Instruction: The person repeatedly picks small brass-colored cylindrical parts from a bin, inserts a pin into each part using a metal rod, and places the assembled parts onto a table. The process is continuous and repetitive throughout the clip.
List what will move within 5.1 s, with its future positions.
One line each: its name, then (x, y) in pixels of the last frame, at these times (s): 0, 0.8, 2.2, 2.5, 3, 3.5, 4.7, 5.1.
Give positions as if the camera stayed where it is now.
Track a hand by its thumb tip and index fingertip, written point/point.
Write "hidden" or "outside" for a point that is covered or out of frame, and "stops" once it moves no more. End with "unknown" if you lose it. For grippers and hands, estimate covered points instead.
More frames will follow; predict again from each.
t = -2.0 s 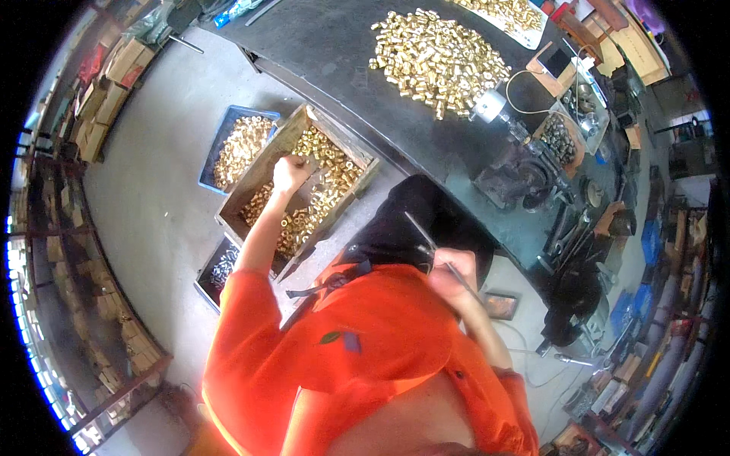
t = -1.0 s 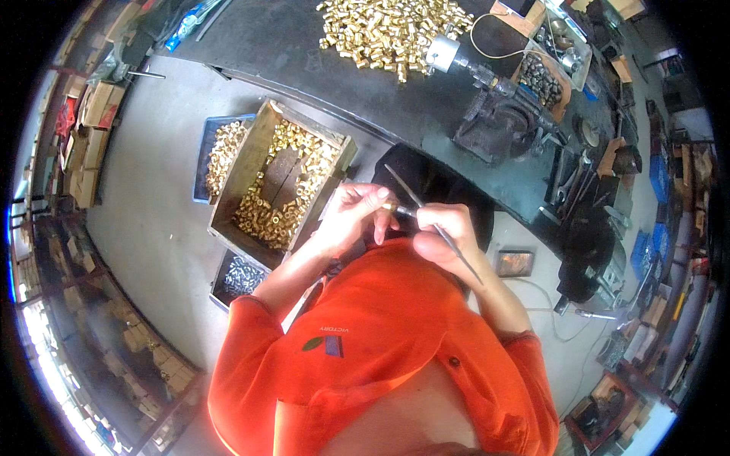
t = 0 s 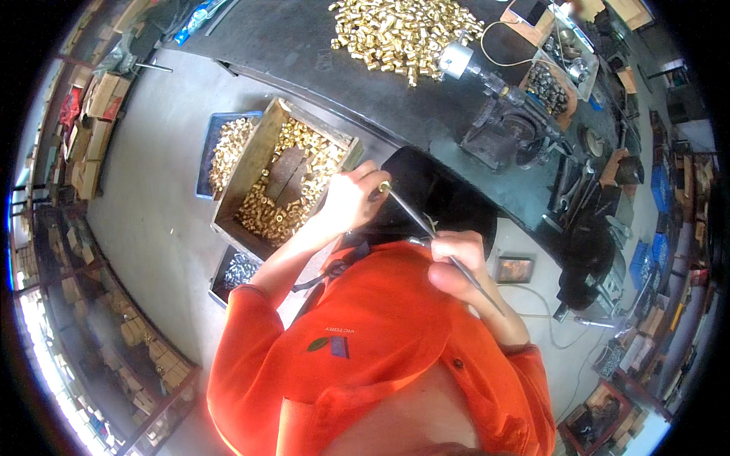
long thin metal rod: (443, 246) (457, 225) (439, 232) (437, 231) (433, 229) (427, 225) (428, 233) (463, 219)
small metal-tipped tool with hose: (424, 242) (438, 219) (422, 227) (420, 226) (416, 225) (405, 214) (399, 222) (439, 213)
small brass fitting: (383, 187) (393, 45) hidden hidden hidden hidden hidden hidden
small brass fitting: hidden hidden hidden hidden (297, 170) (386, 208) (388, 191) (399, 125)
left hand: (379, 194)/(385, 181) (401, 55)/(400, 38) (282, 155)/(279, 147) (280, 157)/(277, 151) (310, 170)/(303, 162) (393, 215)/(396, 205) (385, 197)/(391, 185) (399, 125)/(400, 117)
right hand: (427, 276)/(450, 265) (446, 237)/(464, 241) (435, 250)/(448, 249) unknown

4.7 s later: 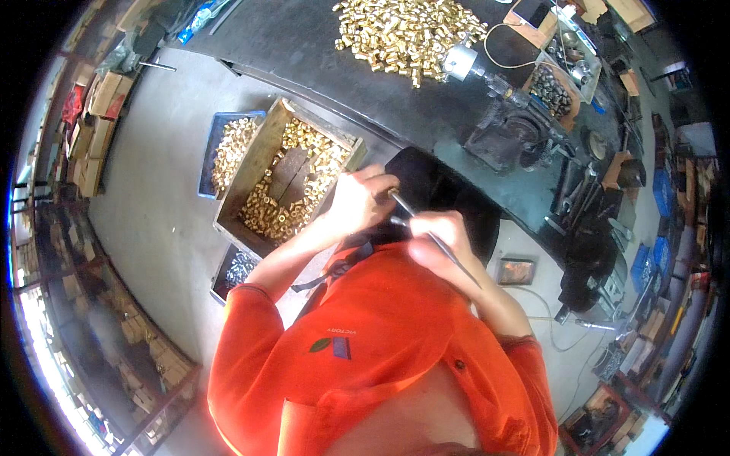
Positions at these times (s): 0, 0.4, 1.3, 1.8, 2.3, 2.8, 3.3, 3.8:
long thin metal rod: (431, 234) (466, 220) (440, 217) (444, 221) (435, 223) (434, 220) (439, 246) (416, 217)
small metal-tipped tool with hose: (403, 222) (443, 214) (421, 216) (425, 217) (410, 212) (417, 212) (417, 243) (392, 204)
small brass fitting: (391, 192) (403, 126) hidden hidden hidden hidden hidden hidden
small brass fitting: hidden hidden hidden (294, 150) (386, 199) (403, 208) (374, 179) (389, 193)
left hand: (389, 198)/(394, 186) (403, 126)/(404, 117) (292, 151)/(285, 147) (298, 148)/(292, 147) (380, 184)/(389, 205) (410, 213)/(413, 209) (375, 184)/(378, 173) (394, 197)/(399, 183)
right hand: (413, 243)/(429, 242) (445, 236)/(467, 237) (426, 240)/(450, 236) (433, 240)/(450, 238) (415, 239)/(438, 234) (416, 232)/(433, 235) (423, 273)/(450, 264) (402, 225)/(417, 224)

